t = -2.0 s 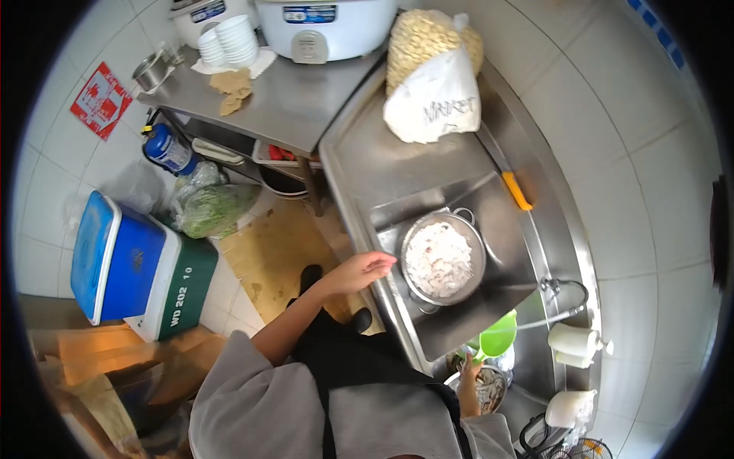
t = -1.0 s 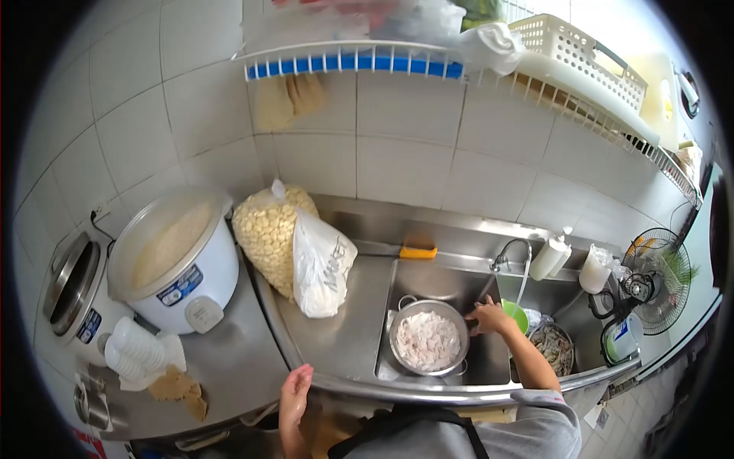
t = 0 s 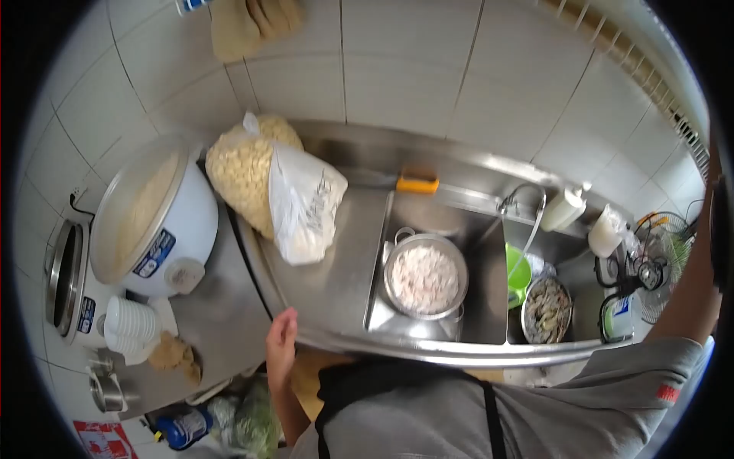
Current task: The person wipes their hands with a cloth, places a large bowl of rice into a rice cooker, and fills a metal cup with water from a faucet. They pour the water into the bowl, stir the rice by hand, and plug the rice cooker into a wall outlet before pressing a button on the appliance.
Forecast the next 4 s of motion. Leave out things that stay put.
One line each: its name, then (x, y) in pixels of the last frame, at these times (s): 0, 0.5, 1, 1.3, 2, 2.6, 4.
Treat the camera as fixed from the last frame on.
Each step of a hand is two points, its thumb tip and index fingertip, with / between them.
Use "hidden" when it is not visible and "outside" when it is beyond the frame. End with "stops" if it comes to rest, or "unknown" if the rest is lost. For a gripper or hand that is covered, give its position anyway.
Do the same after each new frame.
metal cup marked RICE: hidden hidden (530, 263) (528, 258) (500, 274) (527, 253) (533, 247)

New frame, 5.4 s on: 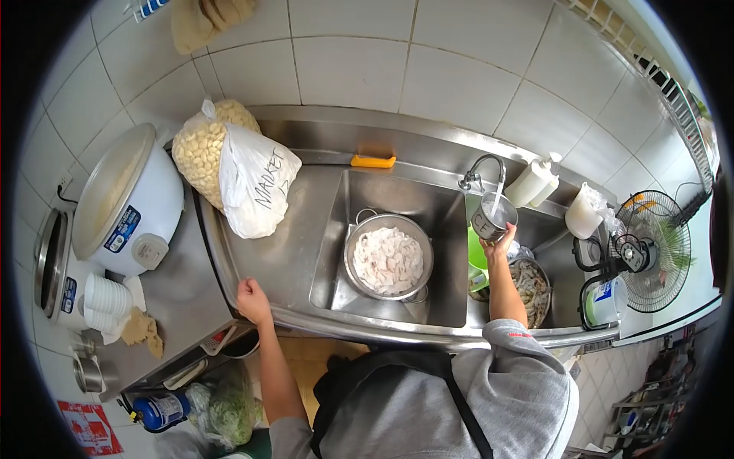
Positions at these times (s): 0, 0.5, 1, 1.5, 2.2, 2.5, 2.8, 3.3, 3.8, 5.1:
metal cup marked RICE: (494, 218) (494, 217) (493, 215) (493, 218) (494, 214) (482, 216) (442, 215) (278, 192) (145, 127) (360, 161)
left hand: (249, 277)/(252, 283) (250, 276)/(252, 285) (249, 277)/(253, 285) (249, 277)/(253, 284) (248, 276)/(251, 285) (245, 277)/(250, 279) (216, 304)/(224, 302) (174, 348)/(180, 345) (172, 372)/(179, 370) (209, 351)/(218, 351)
right hand: (509, 220)/(500, 218) (509, 220)/(500, 219) (510, 220)/(503, 219) (511, 222)/(505, 223) (513, 219)/(507, 219) (502, 223)/(497, 223) (466, 220)/(459, 218) (294, 184)/(302, 185) (139, 106)/(165, 114) (364, 167)/(380, 137)

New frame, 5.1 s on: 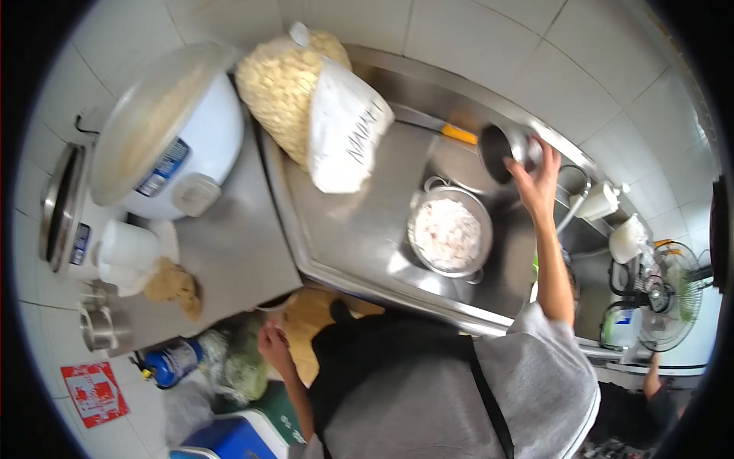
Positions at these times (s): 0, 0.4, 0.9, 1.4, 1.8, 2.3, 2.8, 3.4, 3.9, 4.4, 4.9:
metal cup marked RICE: (508, 153) (552, 237) (555, 224) (555, 228) hidden hidden hidden (560, 221) (562, 225) stops
left hand: (267, 322)/(277, 321) (357, 282)/(354, 281) (364, 255)/(362, 256) (363, 258)/(360, 257) (365, 265)/(364, 266) (366, 266)/(365, 267) (367, 259)/(363, 257) (370, 247)/(364, 249) (370, 246)/(366, 255) stops
right hand: (512, 161)/(534, 137) (567, 230)/(557, 225) (560, 229)/(551, 222) (554, 227)/(545, 222) (523, 230)/(512, 225) (516, 230)/(506, 225) (544, 226)/(536, 222) (568, 229)/(561, 225) (571, 236)/(566, 234) stops

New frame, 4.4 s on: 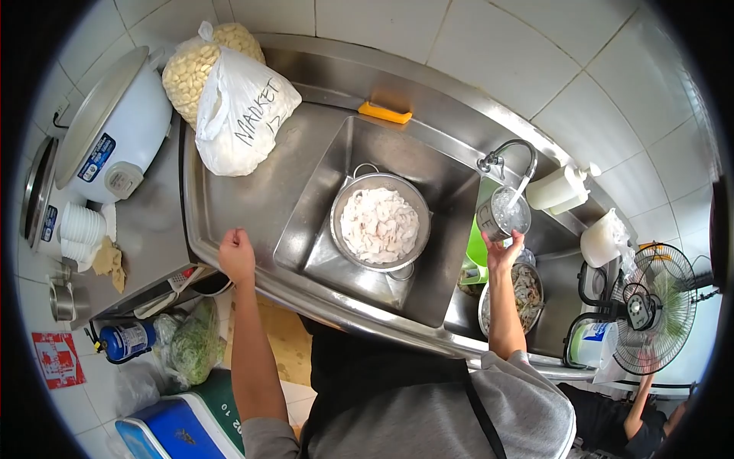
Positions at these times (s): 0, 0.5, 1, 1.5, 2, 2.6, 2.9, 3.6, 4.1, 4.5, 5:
metal cup marked RICE: (503, 215) (505, 215) (504, 210) (465, 196) (335, 154) (133, 63) (99, 66) (67, 99) (327, 96) (500, 239) (473, 242)
left hand: (239, 226)/(241, 235) (240, 226)/(242, 234) (240, 226)/(240, 232) (238, 228)/(244, 231) (176, 320)/(183, 319) (179, 347)/(185, 345) (195, 373)/(201, 371) (237, 385)/(242, 384) (233, 367)/(238, 367) (255, 353)/(258, 352) (284, 408)/(285, 407)
right hand: (516, 229)/(513, 225) (518, 229)/(512, 227) (518, 226)/(511, 224) (487, 216)/(481, 216) (358, 166)/(359, 166) (124, 46)/(156, 43) (92, 55)/(113, 44) (86, 94)/(62, 109) (343, 118)/(376, 82) (514, 239)/(506, 240) (479, 243)/(481, 242)

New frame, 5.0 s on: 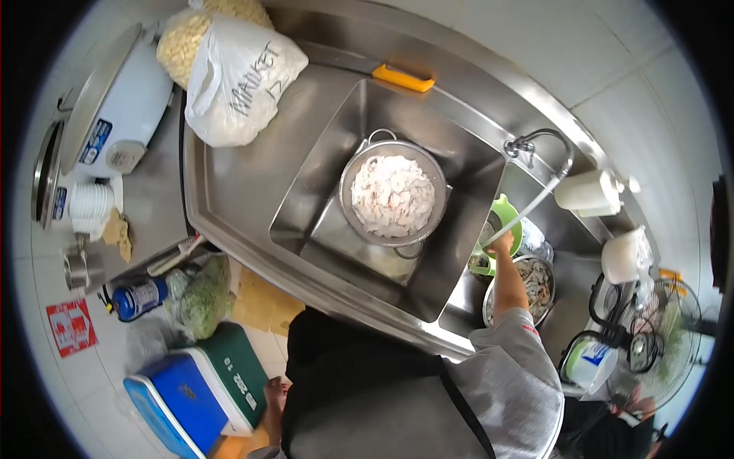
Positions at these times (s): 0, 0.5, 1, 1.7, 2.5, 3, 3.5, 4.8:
metal cup marked RICE: (490, 228) hidden hidden (547, 232) (392, 110) (132, 5) (98, 64) (528, 239)
left hand: (277, 373)/(279, 372) (265, 369)/(268, 370) (278, 361)/(280, 359) (263, 337)/(266, 335) (203, 300)/(206, 299) (201, 320)/(204, 319) (219, 340)/(223, 338) (240, 329)/(243, 327)
right hand: (495, 231)/(498, 230) (486, 236)/(489, 237) (488, 230)/(491, 230) (567, 242)/(566, 241) (426, 91)/(436, 101) unknown

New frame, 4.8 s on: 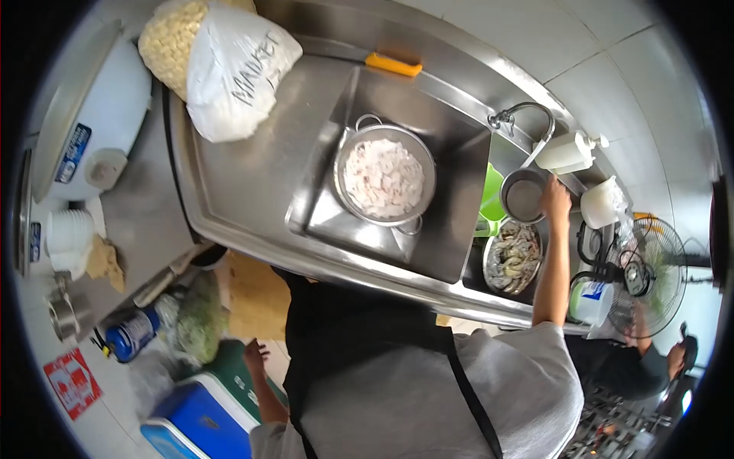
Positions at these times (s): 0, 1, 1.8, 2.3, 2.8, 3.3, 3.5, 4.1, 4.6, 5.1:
metal cup marked RICE: (525, 195) hidden (488, 202) (527, 200) (492, 148) (280, 31) (174, 2) (70, 69) hidden (144, 4)
left hand: (255, 340)/(258, 337) (296, 389)/(296, 388) (297, 365)/(295, 360) (286, 344)/(287, 342) (263, 336)/(265, 334) (201, 328)/(204, 326) (194, 330)/(196, 327) (218, 355)/(219, 351) (230, 354)/(231, 353) (230, 348)/(234, 348)
right hand: (546, 183)/(549, 170) (471, 191)/(470, 191) (495, 187)/(489, 181) (544, 182)/(536, 173) (507, 122)/(498, 112) outside outside unknown

